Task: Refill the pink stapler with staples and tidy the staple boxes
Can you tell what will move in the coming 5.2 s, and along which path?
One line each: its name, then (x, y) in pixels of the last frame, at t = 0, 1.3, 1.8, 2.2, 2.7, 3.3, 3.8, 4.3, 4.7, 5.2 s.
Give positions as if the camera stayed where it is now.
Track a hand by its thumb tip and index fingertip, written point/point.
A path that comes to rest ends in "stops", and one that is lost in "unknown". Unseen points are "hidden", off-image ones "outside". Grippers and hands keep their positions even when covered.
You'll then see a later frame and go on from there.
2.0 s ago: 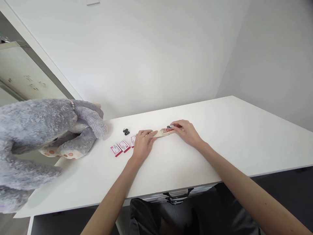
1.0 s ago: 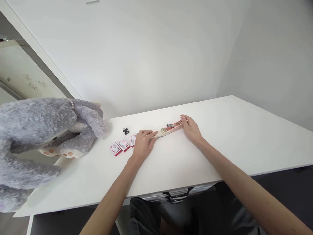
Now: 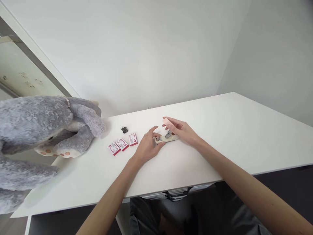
pink stapler: (169, 132) (167, 128) (170, 128) (174, 131) (175, 139) stops
red and white staple box: (133, 139) (133, 139) (133, 139) (148, 142) (169, 147) (168, 145) (168, 145) (167, 142) stops
red and white staple box: (122, 144) (122, 144) (123, 146) (139, 143) (161, 149) (158, 147) (159, 146) (165, 148) (169, 149) (169, 149)
red and white staple box: (114, 148) (114, 148) (113, 147) (130, 146) (139, 147) (149, 148) (156, 150) (164, 151) (170, 152) (170, 152)
left hand: (164, 143)/(159, 127) (159, 140)/(156, 126) (129, 154)/(128, 141) (144, 157)/(147, 144) (163, 161)/(165, 143) (159, 154)/(153, 134) (171, 155)/(163, 130) (182, 155)/(171, 125) (169, 157)/(162, 129) (168, 152)/(161, 130)
right hand: (168, 125)/(163, 118) (167, 133)/(163, 123) (171, 134)/(169, 125) (174, 138)/(173, 127) (176, 142)/(174, 132) (187, 143)/(181, 137) (187, 144)/(180, 138) (187, 143)/(180, 139) (183, 147)/(177, 140) (180, 151)/(175, 142)

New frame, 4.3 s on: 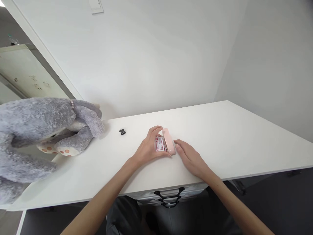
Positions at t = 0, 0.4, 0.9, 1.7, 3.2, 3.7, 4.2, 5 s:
black binder clips: (122, 132) (122, 132) (122, 132) (122, 132) (122, 130) (137, 131) (158, 135) (160, 135)
left hand: (172, 157)/(164, 129) (161, 158)/(156, 132) (160, 154)/(155, 133) (159, 155)/(155, 134) (140, 134)/(137, 129) (136, 138)/(139, 129) (148, 145)/(156, 129) (150, 147)/(157, 131)
right hand: (177, 146)/(173, 142) (174, 149)/(170, 143) (171, 153)/(168, 145) (173, 154)/(171, 145) stops

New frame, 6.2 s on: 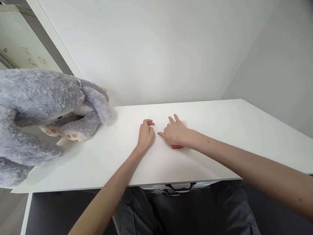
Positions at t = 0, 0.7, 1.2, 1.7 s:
pink stapler: (185, 125) (191, 126) (216, 124) (246, 121)
right hand: (159, 135)/(168, 139) (181, 143)/(180, 142) unknown

